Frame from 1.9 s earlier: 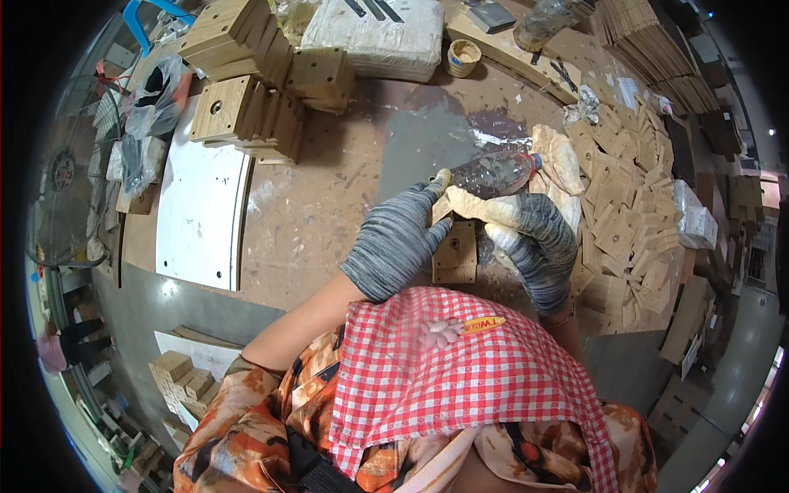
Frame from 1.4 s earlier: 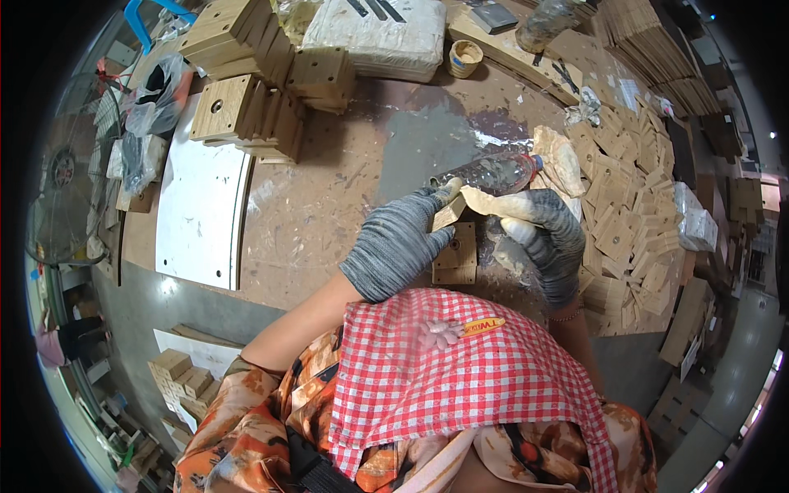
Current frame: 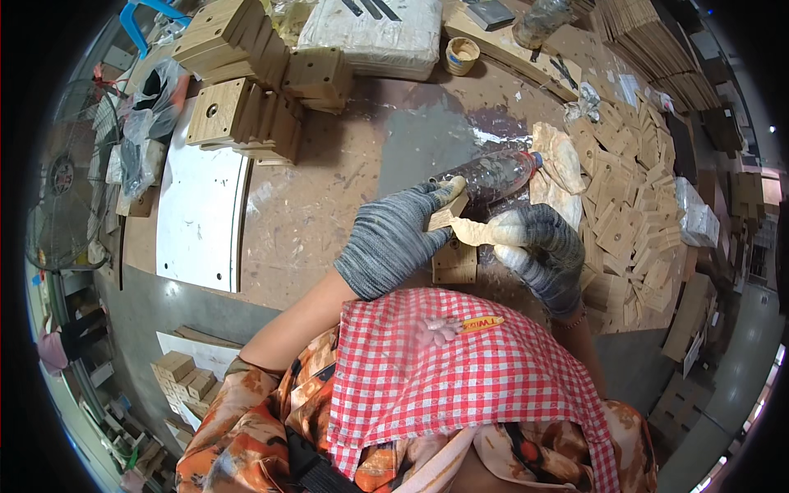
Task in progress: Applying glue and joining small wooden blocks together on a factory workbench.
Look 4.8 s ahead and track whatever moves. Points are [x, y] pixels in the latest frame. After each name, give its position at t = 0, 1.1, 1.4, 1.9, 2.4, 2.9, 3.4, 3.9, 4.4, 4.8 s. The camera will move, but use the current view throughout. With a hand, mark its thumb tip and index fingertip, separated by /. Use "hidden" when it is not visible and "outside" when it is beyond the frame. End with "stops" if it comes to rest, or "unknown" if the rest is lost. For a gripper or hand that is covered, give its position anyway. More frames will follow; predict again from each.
square wooden block with holes: [448, 212] [441, 214] [413, 192] [375, 188] [398, 176] [394, 180] [399, 180] [410, 182] stops
putty-coated applicator blade: [471, 230] [476, 226] [493, 138] [468, 55] [517, 74] [504, 71] [510, 69] stops
clear plastic bottle with blue cap and red handle: [493, 175] [493, 175] [493, 175] [493, 175] [493, 175] [493, 175] [493, 175] [492, 173] [495, 149] [528, 40]
left hand: [451, 231]/[451, 184] [442, 234]/[449, 187] [415, 210]/[416, 171] [370, 204]/[370, 181] [395, 190]/[396, 170] [392, 193]/[389, 184] [395, 190]/[393, 178] [404, 155]/[433, 159] [381, 153]/[413, 155] [382, 161]/[412, 163]
right hand: [501, 251]/[500, 236] [496, 244]/[501, 228] [521, 164]/[512, 148] [470, 62]/[473, 59] [518, 84]/[515, 83] [505, 78]/[502, 74] [509, 90]/[518, 91] [527, 157]/[537, 165] [560, 140]/[557, 134] [579, 36]/[583, 33]

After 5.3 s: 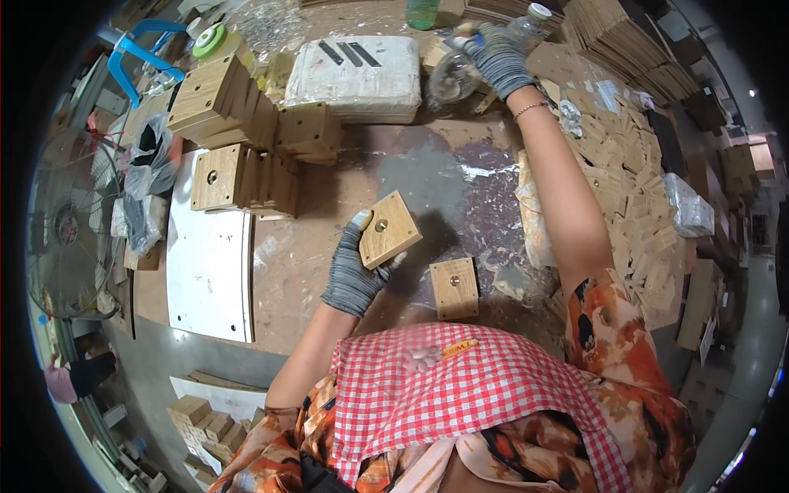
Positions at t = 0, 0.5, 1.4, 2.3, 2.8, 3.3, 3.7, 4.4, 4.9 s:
square wooden block with holes: [388, 229] [375, 243] [460, 302] [520, 305] [503, 299] [488, 304] [477, 308] [500, 299] [517, 287]
stained cream rag: [531, 212] [547, 218] [564, 354] [627, 406] [574, 371] [528, 364] [569, 324] [563, 330] [590, 303]
left hand: [362, 214]/[387, 212] [347, 233]/[369, 225] [455, 290]/[467, 285] [528, 321]/[510, 296] [509, 308]/[499, 277] [478, 299]/[463, 279] [481, 324]/[485, 286] [507, 314]/[495, 292] [518, 307]/[514, 272]
right hand: [458, 43]/[465, 36] [547, 249]/[568, 234] [529, 322]/[530, 309] [603, 316]/[605, 299] [541, 308]/[535, 289] [496, 301]/[500, 280] [550, 248]/[550, 236] [535, 259]/[526, 242] [567, 266]/[552, 250]

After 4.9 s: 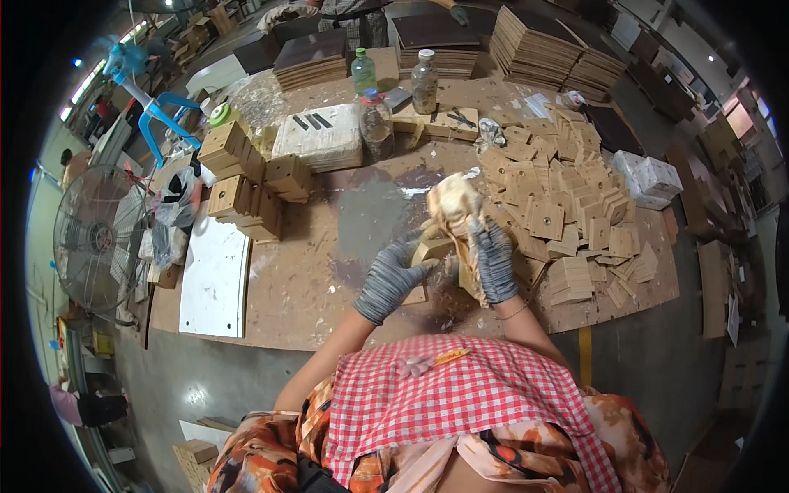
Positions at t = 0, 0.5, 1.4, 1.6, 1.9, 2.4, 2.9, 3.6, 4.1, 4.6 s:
square wooden block with holes: [432, 251] [407, 262] [408, 266] [410, 265] [406, 269] [410, 249] [430, 260] [393, 241] [396, 255] [413, 256]
stained cream rag: [456, 218] [425, 227] [403, 248] [403, 252] [405, 259] [443, 266] [450, 259] [431, 232] [414, 242] [437, 252]
left hand: [434, 266]/[430, 243] [411, 270]/[400, 250] [412, 272]/[399, 271] [414, 273]/[400, 273] [408, 277]/[396, 267] [412, 268]/[404, 226] [436, 292]/[423, 225] [419, 264]/[369, 216] [428, 272]/[382, 228] [424, 280]/[408, 227]
right hand: [471, 224]/[462, 221] [440, 237]/[436, 217] [409, 250]/[411, 245] [408, 254]/[415, 251] [411, 259]/[417, 254] [446, 242]/[438, 238] [453, 235]/[440, 225] [438, 246]/[437, 232] [427, 251]/[428, 237] [424, 263]/[429, 246]

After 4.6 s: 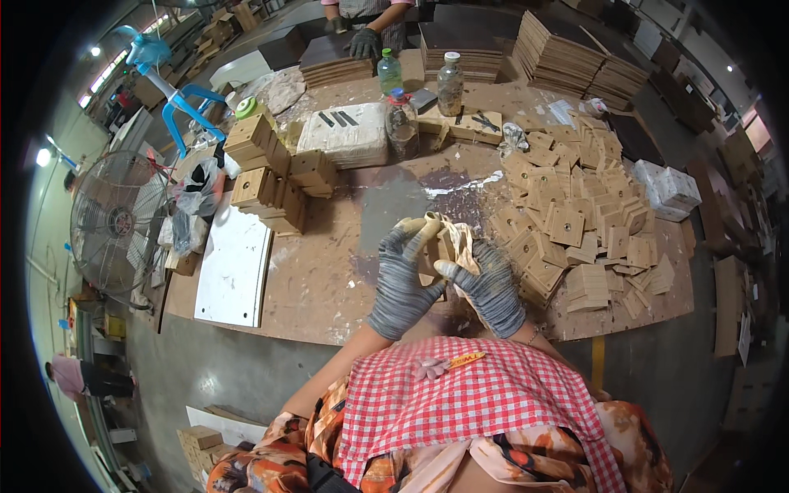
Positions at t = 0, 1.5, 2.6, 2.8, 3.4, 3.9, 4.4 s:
square wooden block with holes: [436, 253] [443, 253] [448, 261] [446, 259] [459, 252] [435, 262] [428, 266]
stained cream rag: [460, 250] [502, 227] [486, 264] [482, 269] [479, 274] [486, 246] [508, 236]
left hand: [446, 277]/[433, 223] [435, 268]/[424, 252] [440, 291]/[442, 278] [441, 281]/[443, 268] [438, 280]/[430, 247] [419, 282]/[416, 251] [407, 284]/[407, 256]
right hand: [447, 260]/[452, 244] [509, 232]/[511, 218] [489, 247]/[483, 238] [477, 255]/[474, 240] [484, 251]/[479, 231] [499, 245]/[490, 225] [524, 229]/[514, 209]

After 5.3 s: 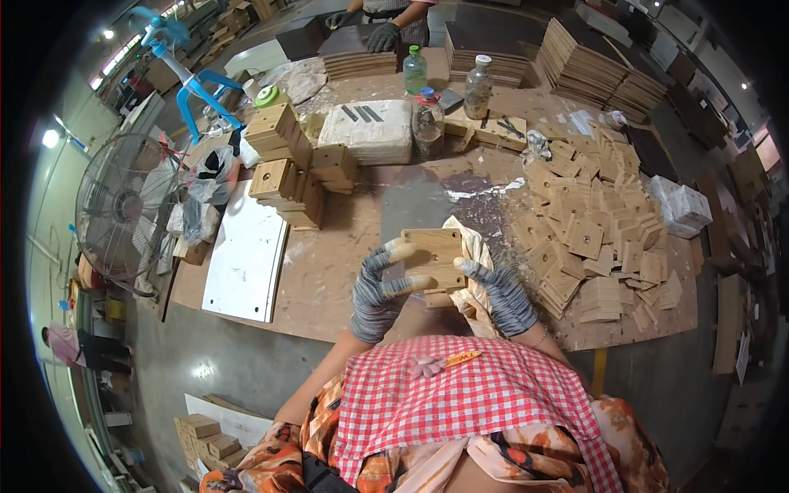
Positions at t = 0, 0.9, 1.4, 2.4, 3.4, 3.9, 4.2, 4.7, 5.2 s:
square wooden block with holes: [434, 259] [360, 243] [396, 227] [420, 201] [425, 226] [419, 219] [398, 215] [329, 162] [332, 153]
stained cream rag: [475, 274] [424, 266] [447, 258] [468, 220] [472, 246] [478, 240] [479, 240] [486, 254] [533, 247]
left hand: [422, 284]/[427, 279] [348, 241]/[365, 234] [383, 260]/[388, 227] [400, 214]/[404, 206] [404, 241]/[419, 233] [416, 240]/[409, 232] [388, 225]/[395, 222] [326, 171]/[329, 173] [391, 197]/[392, 196]
right hand: [463, 263]/[461, 244] [417, 255]/[424, 238] [444, 248]/[448, 231] [477, 228]/[477, 206] [478, 236]/[466, 228] [478, 241]/[475, 226] [487, 236]/[481, 230] [498, 251]/[492, 243] [549, 238]/[538, 228]

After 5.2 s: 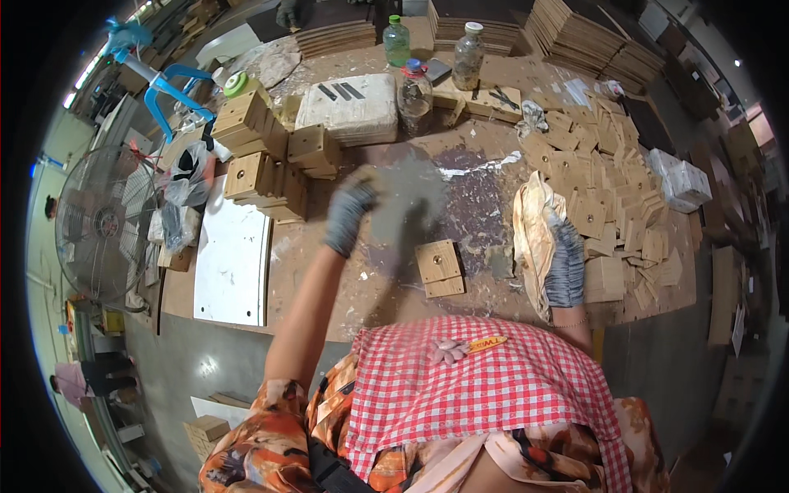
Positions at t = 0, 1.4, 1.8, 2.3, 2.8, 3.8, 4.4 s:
stained cream rag: [535, 234] [539, 188] stops
square wooden block with holes: [438, 261] [430, 246] [437, 242] [451, 240] [464, 273] [465, 242] [455, 229]
yellow and grey sanding sponge: [501, 263] [498, 253] [489, 223] [489, 220] [483, 235] [503, 232] [491, 204]
left hand: [374, 184]/[375, 182] [429, 250]/[432, 248] [426, 239]/[434, 233] [451, 243]/[434, 226] [463, 283]/[462, 251] [451, 240]/[469, 238] [451, 241]/[455, 227]
right hand: [551, 223]/[539, 212] [481, 257]/[490, 244] [503, 236]/[496, 221] [498, 237]/[489, 224] [511, 256]/[498, 232] [512, 239]/[504, 214] [510, 230]/[504, 199]

